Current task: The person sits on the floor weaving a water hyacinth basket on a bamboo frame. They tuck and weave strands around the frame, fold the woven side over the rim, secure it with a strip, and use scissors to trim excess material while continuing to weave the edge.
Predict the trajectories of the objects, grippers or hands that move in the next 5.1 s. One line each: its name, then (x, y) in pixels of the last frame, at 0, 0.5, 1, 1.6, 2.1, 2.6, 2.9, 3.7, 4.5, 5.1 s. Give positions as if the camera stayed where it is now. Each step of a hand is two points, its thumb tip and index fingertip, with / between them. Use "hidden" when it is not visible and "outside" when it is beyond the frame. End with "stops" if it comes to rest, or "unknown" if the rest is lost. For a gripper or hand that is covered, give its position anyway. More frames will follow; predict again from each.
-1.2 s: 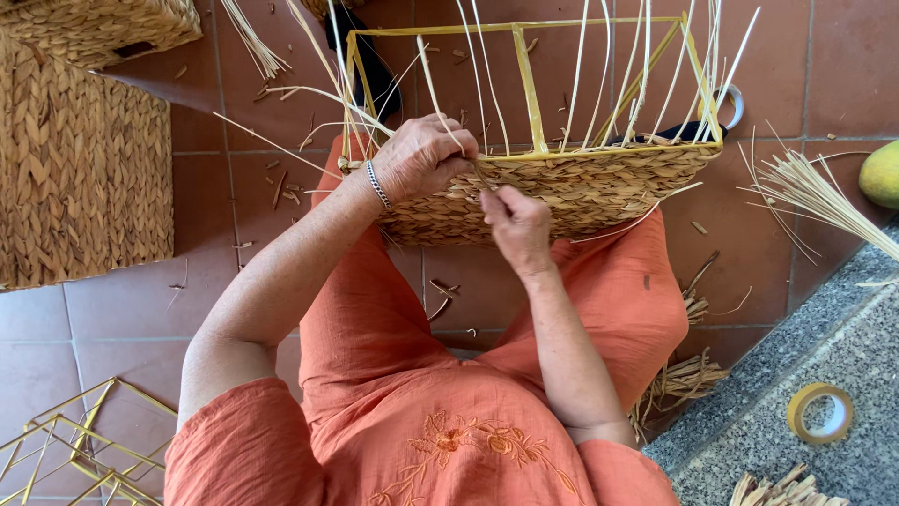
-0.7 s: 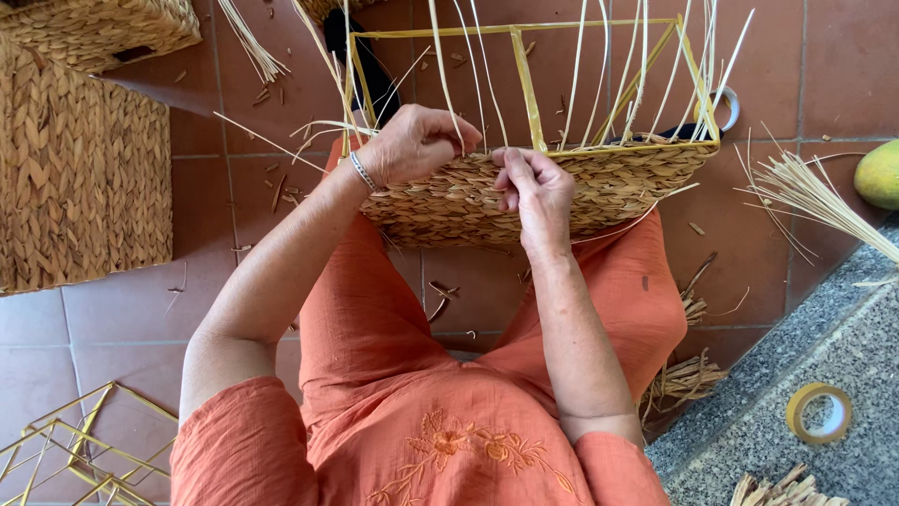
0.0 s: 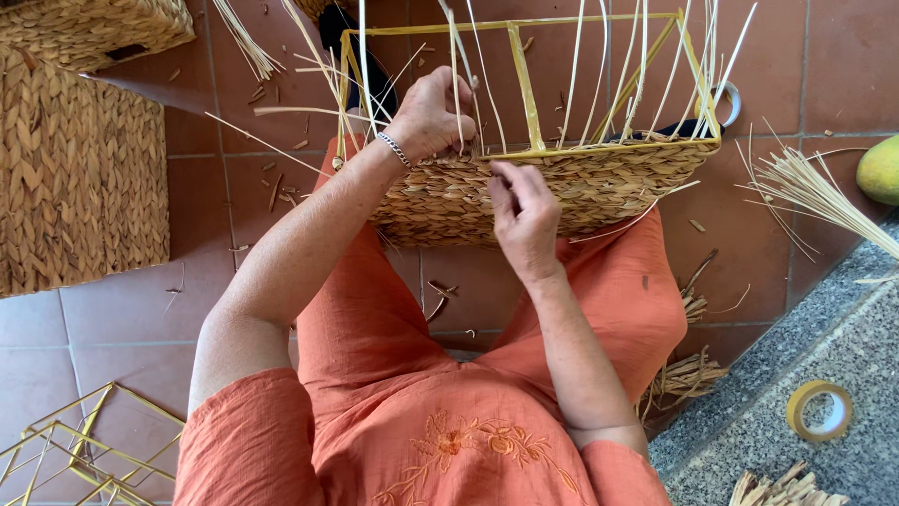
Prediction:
brown water hyacinth weaving strand: (471, 149) (474, 137) (476, 140) (479, 148) (479, 148) (474, 157) (488, 182) (494, 176) (491, 162) (482, 148)
left hand: (468, 126)/(464, 107) (471, 117)/(486, 110) (471, 135)/(479, 126) (468, 153)/(481, 144) (470, 151)/(476, 143) (462, 154)/(479, 154) (468, 152)/(481, 151) (489, 156)/(493, 149) (492, 130)/(486, 126) (474, 128)/(485, 127)
right hand: (491, 179)/(494, 166) (487, 190)/(480, 161) (490, 196)/(481, 164) (493, 199)/(479, 166) (484, 187)/(490, 171) (479, 172)/(485, 172) (500, 201)/(506, 200) (500, 186)/(511, 193) (514, 168)/(511, 171) (504, 186)/(500, 159)

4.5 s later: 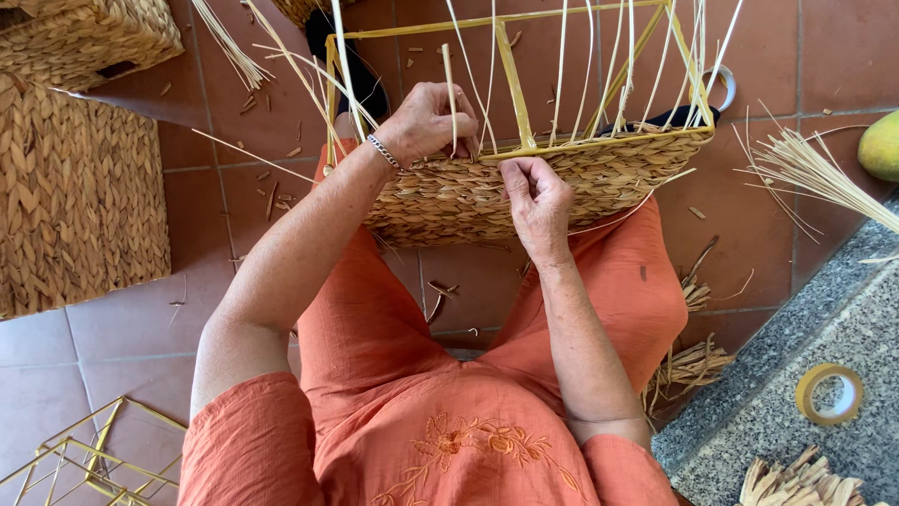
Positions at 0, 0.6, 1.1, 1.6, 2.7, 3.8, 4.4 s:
brown water hyacinth weaving strand: (482, 159) (472, 145) (478, 145) (476, 150) (491, 178) (480, 156) (485, 152)
left hand: (481, 126)/(475, 123) (463, 125)/(474, 124) (485, 145)/(494, 134) (479, 153)/(491, 142) (485, 148)/(479, 147) (480, 134)/(488, 130) (483, 143)/(491, 141)
right hand: (505, 164)/(502, 167) (496, 183)/(489, 156) (503, 193)/(489, 160) (488, 171)/(494, 161) (514, 199)/(511, 201) (495, 189)/(492, 163) (502, 194)/(492, 164)

